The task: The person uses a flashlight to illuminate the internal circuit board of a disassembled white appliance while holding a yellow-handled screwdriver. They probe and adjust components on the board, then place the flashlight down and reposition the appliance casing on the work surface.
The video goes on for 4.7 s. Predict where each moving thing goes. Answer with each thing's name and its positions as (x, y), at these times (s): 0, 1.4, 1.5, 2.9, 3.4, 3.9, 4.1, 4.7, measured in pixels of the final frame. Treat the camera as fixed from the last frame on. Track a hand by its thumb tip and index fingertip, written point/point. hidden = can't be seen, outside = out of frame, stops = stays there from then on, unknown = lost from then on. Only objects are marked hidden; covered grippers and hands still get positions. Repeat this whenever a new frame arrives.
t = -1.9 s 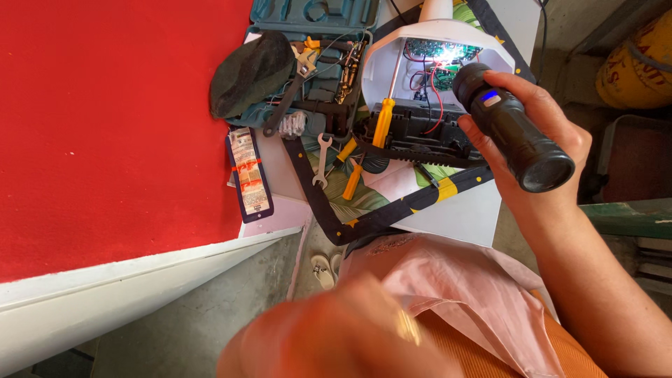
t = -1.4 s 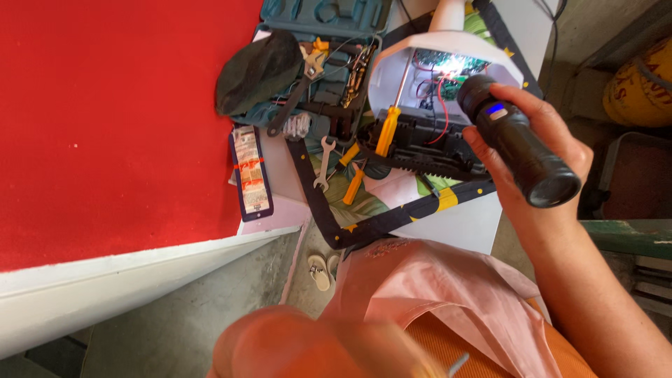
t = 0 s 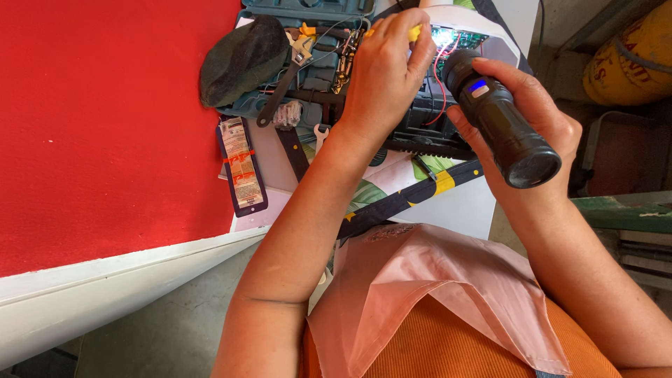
black flashlight: (499, 118) (495, 113) (496, 110) (505, 110) (513, 108) (504, 117) (514, 117) (499, 123)
small yellow screwdriver: (416, 33) (432, 62) (429, 65) (425, 52) (441, 50) (448, 61) (406, 42) (302, 100)
left hand: (431, 35)/(424, 21) (440, 63)/(441, 26) (439, 65)/(439, 28) (439, 53)/(436, 30) (454, 47)/(452, 31) (458, 59)/(459, 38) (427, 42)/(424, 24) (321, 92)/(319, 79)
right hand: (454, 114)/(481, 72) (457, 109)/(480, 68) (460, 108)/(484, 66) (468, 109)/(492, 70) (471, 108)/(499, 67) (466, 113)/(492, 73) (471, 112)/(500, 68) (458, 120)/(482, 77)

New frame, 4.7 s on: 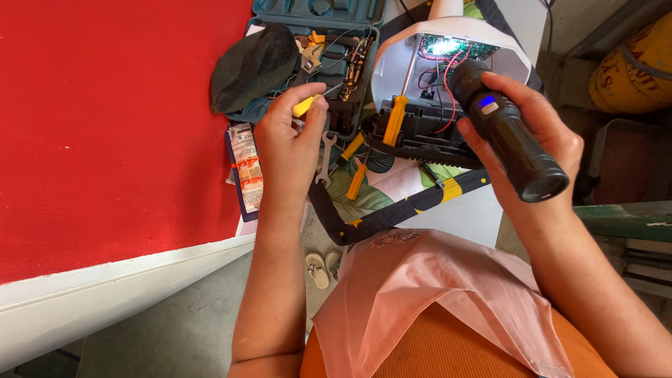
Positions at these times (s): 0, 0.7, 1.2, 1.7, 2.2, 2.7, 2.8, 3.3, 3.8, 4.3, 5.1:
black flashlight: (505, 129) (514, 125) (502, 122) (510, 112) (548, 110) (531, 115) (520, 116) (489, 131) (469, 152) (459, 109) (431, 112)
white appliance (fan) body: (449, 53) (449, 53) (449, 53) (449, 53) (449, 53) (449, 53) (449, 53) (449, 53) (449, 53) (449, 53) (429, 48)
small yellow screwdriver: (309, 103) (395, 88) (408, 85) (438, 78) (502, 67) (476, 74) (457, 75) (305, 100) (322, 135) (325, 148) (330, 176)
long yellow flathead screwdriver: (400, 101) (400, 101) (400, 101) (400, 101) (400, 101) (400, 101) (400, 101) (400, 101) (400, 101) (400, 101) (381, 99)
left hand: (329, 96)/(327, 82) (415, 83)/(409, 75) (430, 82)/(422, 75) (463, 76)/(456, 68) (528, 71)/(522, 63) (501, 75)/(493, 68) (482, 75)/(475, 69) (320, 99)/(321, 86) (322, 158)/(327, 138) (384, 122)/(365, 109) (385, 117)/(378, 107)
right hand: (464, 126)/(489, 84) (469, 119)/(501, 72) (460, 120)/(483, 73) (466, 106)/(495, 60) (506, 94)/(549, 53) (487, 105)/(522, 62) (477, 107)/(509, 63) (449, 128)/(469, 85) (437, 147)/(451, 106) (425, 107)/(448, 72) (409, 106)/(429, 73)

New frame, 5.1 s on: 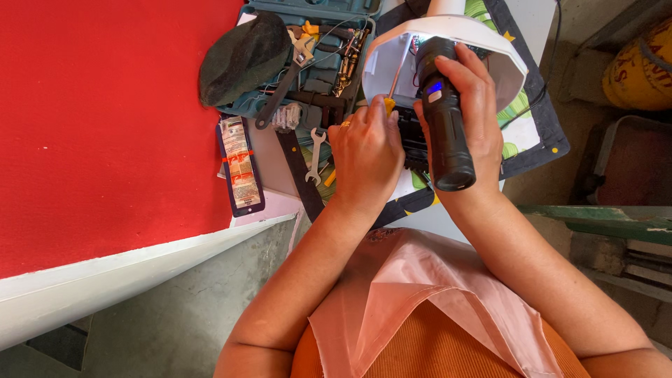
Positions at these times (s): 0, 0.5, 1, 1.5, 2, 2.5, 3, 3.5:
black flashlight: (443, 112) (426, 124) (436, 109) (442, 112) (449, 105) (351, 102) (370, 109) (360, 108)
white appliance (fan) body: (445, 42) (455, 44) (450, 45) (449, 47) (458, 44) (448, 46) (454, 54) (453, 48)
long yellow flathead screwdriver: (390, 99) (385, 86) (290, 141) (302, 128) (309, 92) stops
left hand: (394, 114)/(386, 102) (389, 95)/(383, 79) (291, 153)/(289, 139) (307, 142)/(298, 126) (436, 143)/(465, 78) (396, 117)/(361, 79) (407, 119)/(374, 88) (391, 117)/(362, 92)
right hand: (420, 104)/(444, 70) (414, 120)/(429, 78) (414, 103)/(434, 65) (409, 106)/(423, 64) (420, 98)/(438, 57) (457, 81)/(452, 64) (458, 85)/(466, 41) (462, 79)/(468, 32)

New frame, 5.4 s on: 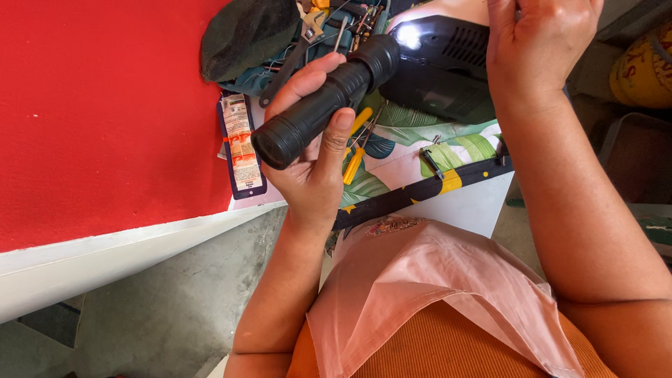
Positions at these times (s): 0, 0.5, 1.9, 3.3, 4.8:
black flashlight: (328, 100) (322, 94) (394, 159) (319, 96) (283, 52)
white appliance (fan) body: (452, 13) (441, 11) (474, 33) (474, 33) (483, 18)
black appliance base cover: (441, 68) (440, 67) (472, 86) (472, 86) (479, 64)
left hand: (349, 111)/(320, 84) (340, 104)/(314, 79) (401, 187)/(414, 167) (328, 130)/(325, 111) (441, 89)/(445, 7)
right hand: outside/(507, 10) (435, 64)/outside (407, 145)/(390, 152) (408, 136)/(374, 146) (493, 116)/(512, 27)

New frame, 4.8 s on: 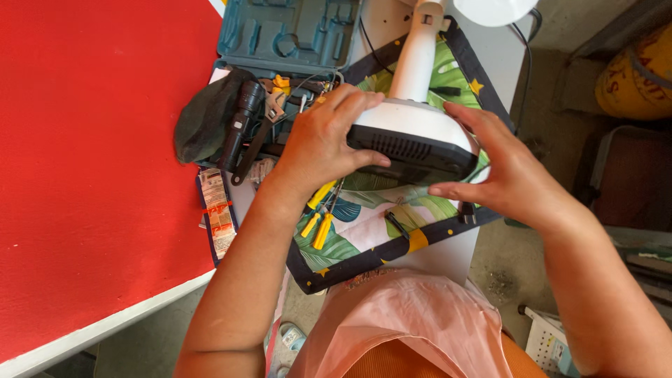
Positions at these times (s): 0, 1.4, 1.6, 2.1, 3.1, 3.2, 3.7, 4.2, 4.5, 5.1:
white appliance (fan) body: (412, 113) (409, 116) (410, 112) (417, 113) (416, 128) (417, 122) (421, 91) (417, 93) (421, 89) (419, 87)
black appliance base cover: (412, 155) (405, 156) (405, 152) (414, 157) (413, 184) (411, 173) (413, 139) (410, 145) (412, 142) (408, 138)
left hand: (386, 166)/(379, 98) (372, 171)/(348, 105) (373, 169)/(348, 103) (377, 168)/(358, 104) (359, 154)/(361, 126) (358, 150)/(364, 115) (367, 143)/(361, 80) (368, 142)/(350, 88) (405, 234)/(407, 221) (384, 209)/(388, 201)
right hand: (437, 191)/(447, 107) (426, 185)/(459, 120) (426, 180)/(464, 116) (432, 179)/(472, 118) (455, 162)/(466, 125) (457, 160)/(469, 117) (445, 156)/(478, 98) (432, 144)/(459, 104) (436, 142)/(464, 102) (433, 138)/(461, 101)

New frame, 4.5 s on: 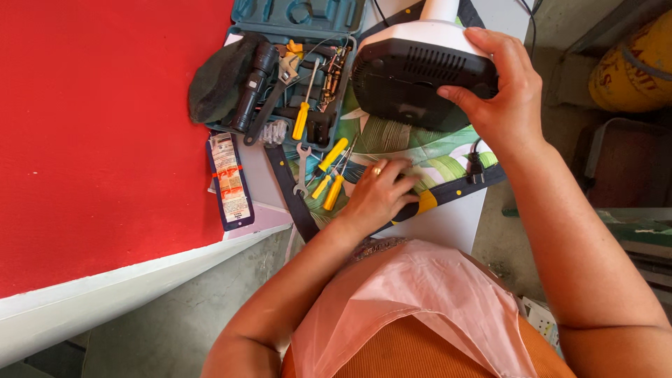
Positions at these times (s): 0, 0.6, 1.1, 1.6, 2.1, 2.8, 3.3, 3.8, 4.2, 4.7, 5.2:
yellow Phillips screwdriver: (339, 177) (339, 177) (339, 177) (339, 177) (339, 177) (339, 177) (333, 174) (351, 178) (353, 183) stops
small metal screw: hidden hidden (381, 124) (346, 122) (349, 148) (403, 157) (407, 148) (415, 137) stops
left hand: (410, 193)/(412, 179) (389, 172)/(393, 164) (381, 130)/(377, 123) (345, 129)/(341, 121) (342, 148)/(339, 142) (327, 185)/(318, 179) (337, 184)/(323, 184) (343, 192)/(339, 177) (346, 197)/(343, 181) (352, 200)/(349, 182) (352, 200)/(348, 184)
right hand: (444, 91)/(473, 42) (441, 84)/(471, 37) (450, 86)/(472, 43) (453, 84)/(476, 32) (474, 101)/(487, 81) (412, 159)/(408, 160) (417, 149)/(411, 150) (424, 139)/(416, 141) (423, 136)/(414, 138) (426, 133)/(418, 133) (429, 131)/(417, 130)

